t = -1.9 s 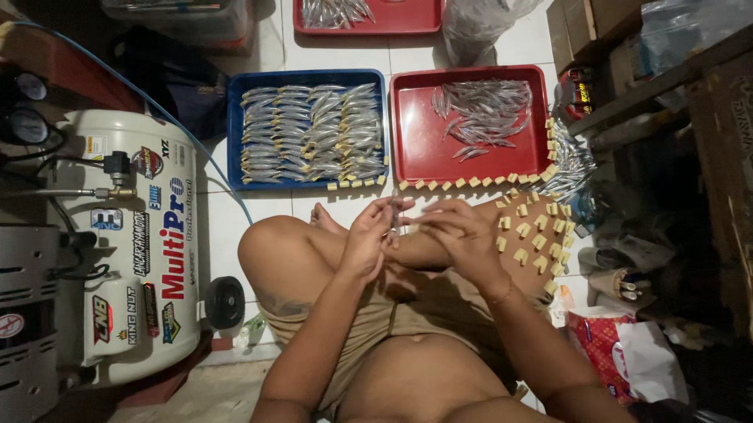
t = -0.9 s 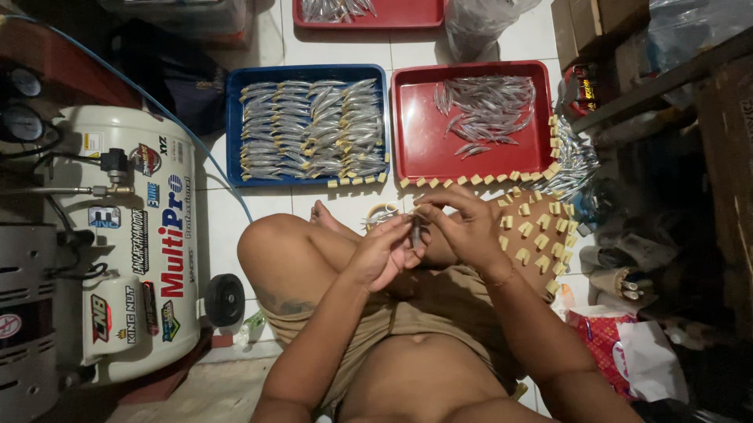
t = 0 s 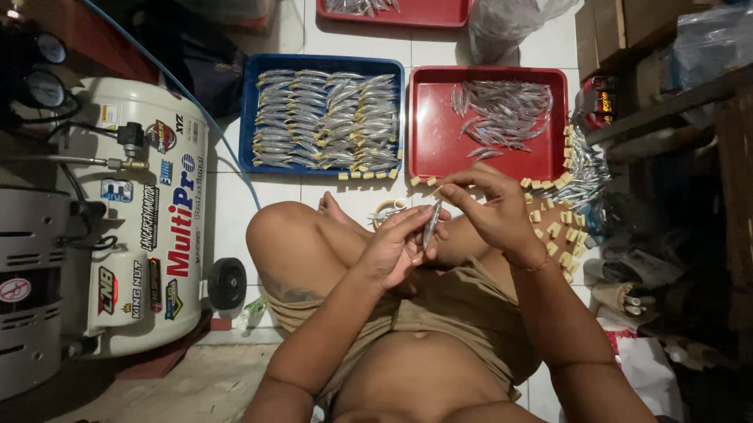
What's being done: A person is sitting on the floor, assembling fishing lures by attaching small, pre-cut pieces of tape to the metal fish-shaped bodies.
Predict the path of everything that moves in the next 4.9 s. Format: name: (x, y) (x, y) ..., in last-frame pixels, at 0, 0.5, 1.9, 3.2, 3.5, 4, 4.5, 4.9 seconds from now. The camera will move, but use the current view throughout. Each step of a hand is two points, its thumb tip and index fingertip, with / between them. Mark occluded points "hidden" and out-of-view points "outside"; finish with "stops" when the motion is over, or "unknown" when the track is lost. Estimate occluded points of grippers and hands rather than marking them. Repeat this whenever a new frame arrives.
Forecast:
silver fish-shaped lure body: (432, 224) (430, 225) (440, 239) (427, 240) (416, 211) (413, 210) (412, 213) (415, 204)
yellow tape piece: (438, 192) (435, 194) (463, 209) (447, 206) (438, 192) (434, 187) (429, 183) (437, 185)
left hand: (428, 209)/(446, 212) (428, 209)/(444, 215) (436, 222)/(449, 229) (430, 220)/(442, 229) (426, 210)/(428, 202) (425, 204)/(427, 196) (430, 207)/(423, 199) (425, 199)/(428, 195)
right hand: (440, 187)/(440, 184) (438, 191)/(436, 186) (462, 203)/(458, 201) (437, 211)/(442, 190) (473, 201)/(478, 160) (446, 193)/(450, 200) (434, 184)/(439, 175) (465, 170)/(489, 137)

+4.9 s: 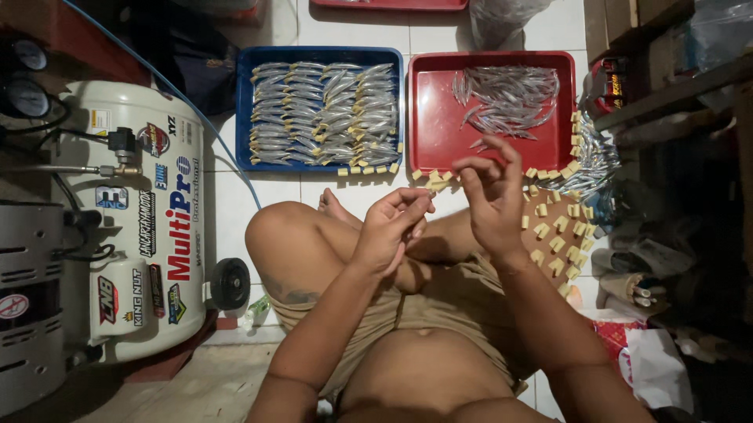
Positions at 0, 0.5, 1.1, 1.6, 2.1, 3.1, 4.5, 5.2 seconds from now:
silver fish-shaped lure body: (414, 204) (417, 209) (415, 208) (412, 205) (416, 203) (421, 205) (425, 227) (415, 208)
yellow tape piece: (437, 184) (436, 186) (434, 184) (435, 180) (441, 182) (436, 179) (441, 196) (406, 188)
left hand: (424, 199)/(428, 194) (433, 209)/(432, 203) (426, 205)/(427, 192) (429, 200)/(424, 188) (431, 206)/(428, 191) (422, 198)/(426, 189) (427, 205)/(443, 211) (413, 184)/(415, 183)
right hand: (465, 170)/(490, 134) (439, 188)/(460, 152) (423, 192)/(464, 151) (436, 187)/(466, 159) (440, 188)/(474, 163) (446, 180)/(474, 137) (447, 186)/(454, 174) (422, 222)/(432, 187)

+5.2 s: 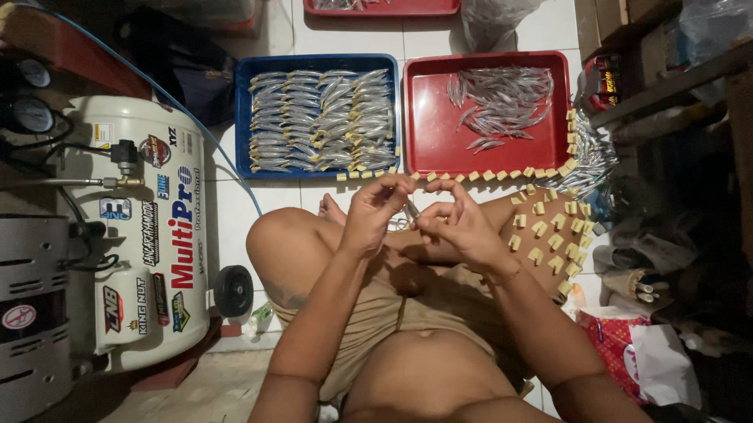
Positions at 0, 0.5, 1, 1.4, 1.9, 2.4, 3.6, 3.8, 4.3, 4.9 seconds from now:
silver fish-shaped lure body: (412, 210) (403, 141) (245, 144) (264, 167) hidden hidden hidden hidden hidden hidden
yellow tape piece: (401, 190) (387, 137) hidden hidden hidden hidden hidden hidden hidden hidden
silver fish-shaped lure body: hidden hidden hidden hidden (453, 111) (437, 167) (451, 177) (454, 167) (421, 149) (418, 150)
yellow tape piece: (572, 115) (572, 115) (572, 115) (572, 115) (572, 115) (572, 115) (572, 115) (572, 115) (550, 105) (518, 91)
left hand: (408, 186)/(411, 186) (382, 136)/(385, 140) (241, 141)/(238, 142) (253, 165)/(248, 165) (328, 123)/(321, 109) (446, 167)/(447, 147) (447, 174)/(452, 170) (450, 163)/(456, 161) (418, 138)/(421, 140) (418, 149)/(417, 133)
right hand: (419, 224)/(428, 189) (417, 154)/(438, 119) (491, 95)/(496, 86) (488, 151)/(491, 147) (447, 118)/(450, 111) (443, 171)/(444, 155) (458, 161)/(463, 156) (460, 144)/(465, 141) (554, 104)/(585, 91) (516, 98)/(520, 69)

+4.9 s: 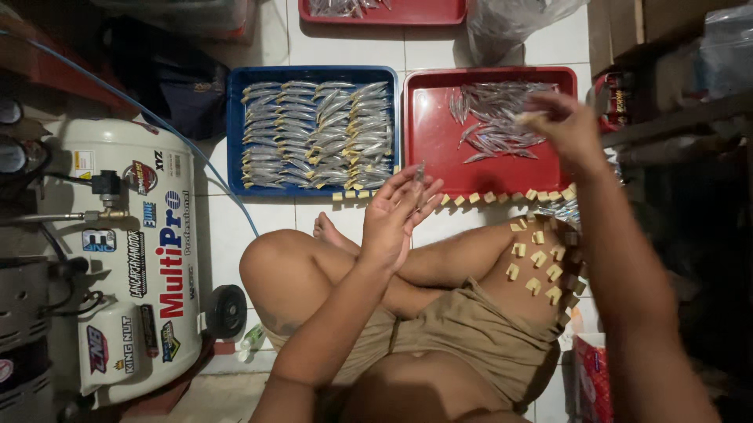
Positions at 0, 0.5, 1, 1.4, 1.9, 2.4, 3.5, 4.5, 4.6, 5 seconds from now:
silver fish-shaped lure body: (418, 188) (417, 222) (433, 265) (434, 287) (438, 286) (440, 286) (416, 256) (425, 255) (426, 253) (428, 259)
yellow tape piece: (526, 120) (432, 225) (442, 259) (440, 285) (441, 275) (442, 267) (435, 249) (448, 235) stops
left hand: (418, 188)/(417, 169) (421, 230)/(419, 211) (427, 251)/(439, 242) (430, 269)/(446, 268) (436, 271)/(449, 269) (440, 267)/(447, 265) (430, 254)/(432, 239) (443, 254)/(440, 241) (444, 255)/(442, 241) (449, 261)/(443, 243)
right hand: (523, 125)/(529, 95) (438, 235)/(447, 215) (449, 243)/(453, 231) (444, 263)/(445, 252) (443, 257)/(444, 246) (443, 252)/(446, 240) (448, 251)/(449, 263) (469, 229)/(503, 212) (452, 245)/(486, 216) (457, 229)/(473, 198)

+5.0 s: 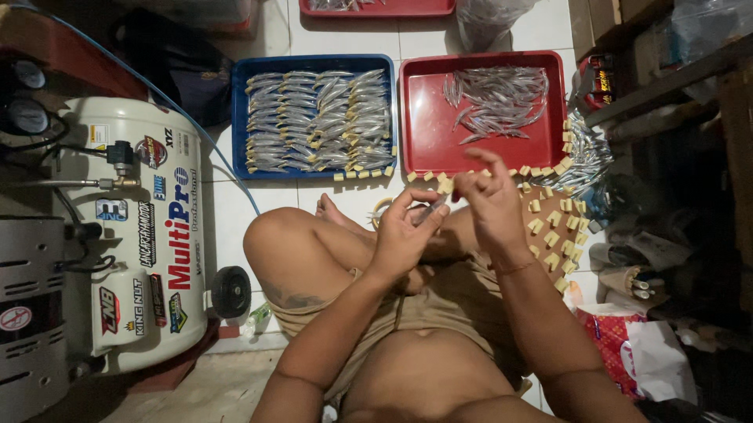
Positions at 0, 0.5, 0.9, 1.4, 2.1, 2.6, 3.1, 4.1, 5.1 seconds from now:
silver fish-shaped lure body: (428, 211) (422, 203) (422, 203) (420, 202) (423, 202) (428, 222) (425, 224) (418, 167) (262, 157)
yellow tape piece: (446, 186) (439, 182) (442, 180) (441, 178) (438, 173) (441, 193) (440, 192) (400, 165) hidden
left hand: (448, 211)/(442, 197) (433, 199)/(430, 189) (438, 203)/(433, 191) (433, 199)/(431, 189) (428, 195)/(429, 187) (427, 200)/(444, 208) (425, 203)/(443, 209) (398, 172)/(401, 160) (256, 154)/(253, 151)
right hand: (454, 179)/(469, 152) (437, 192)/(470, 161) (441, 186)/(478, 165) (445, 186)/(473, 160) (441, 185)/(470, 147) (439, 185)/(465, 140) (441, 186)/(456, 131) (427, 176)/(452, 150) (508, 135)/(512, 134)

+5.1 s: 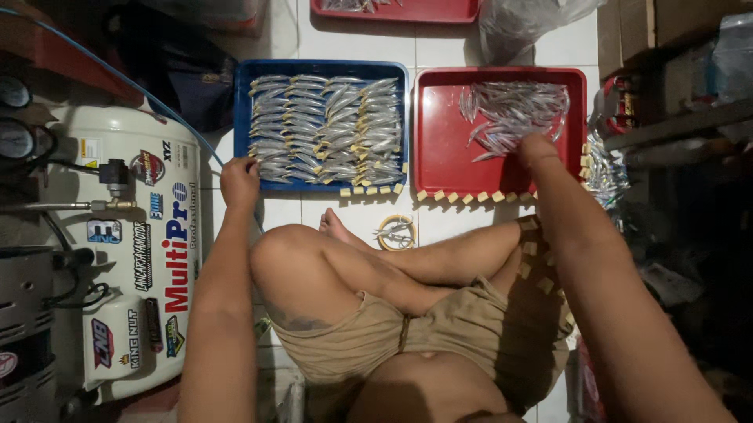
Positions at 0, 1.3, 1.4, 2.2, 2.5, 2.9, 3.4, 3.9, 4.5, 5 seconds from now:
silver fish-shaped lure body: hidden (478, 268) (474, 270) (481, 245) (467, 217) (433, 211) (439, 220) (447, 243) (453, 276) (457, 301)
yellow tape piece: (605, 175) (605, 175) (605, 175) (605, 175) (593, 162) (584, 154) (562, 141) (472, 249) (487, 254) (474, 278)
left hand: (257, 165)/(255, 161) (480, 278)/(485, 262) (481, 283)/(486, 266) (473, 241)/(478, 236) (467, 215)/(468, 214) (437, 206)/(434, 203) (441, 215)/(445, 208) (441, 244)/(447, 223) (447, 269)/(467, 260) (455, 283)/(472, 286)
right hand: (523, 152)/(527, 152) (477, 260)/(490, 237) (474, 262)/(489, 237) (493, 224)/(519, 207) (555, 144)/(577, 131) (578, 153)/(601, 135) (555, 153)/(562, 121) (465, 253)/(487, 217) (489, 257)/(500, 220) (469, 279)/(471, 268)

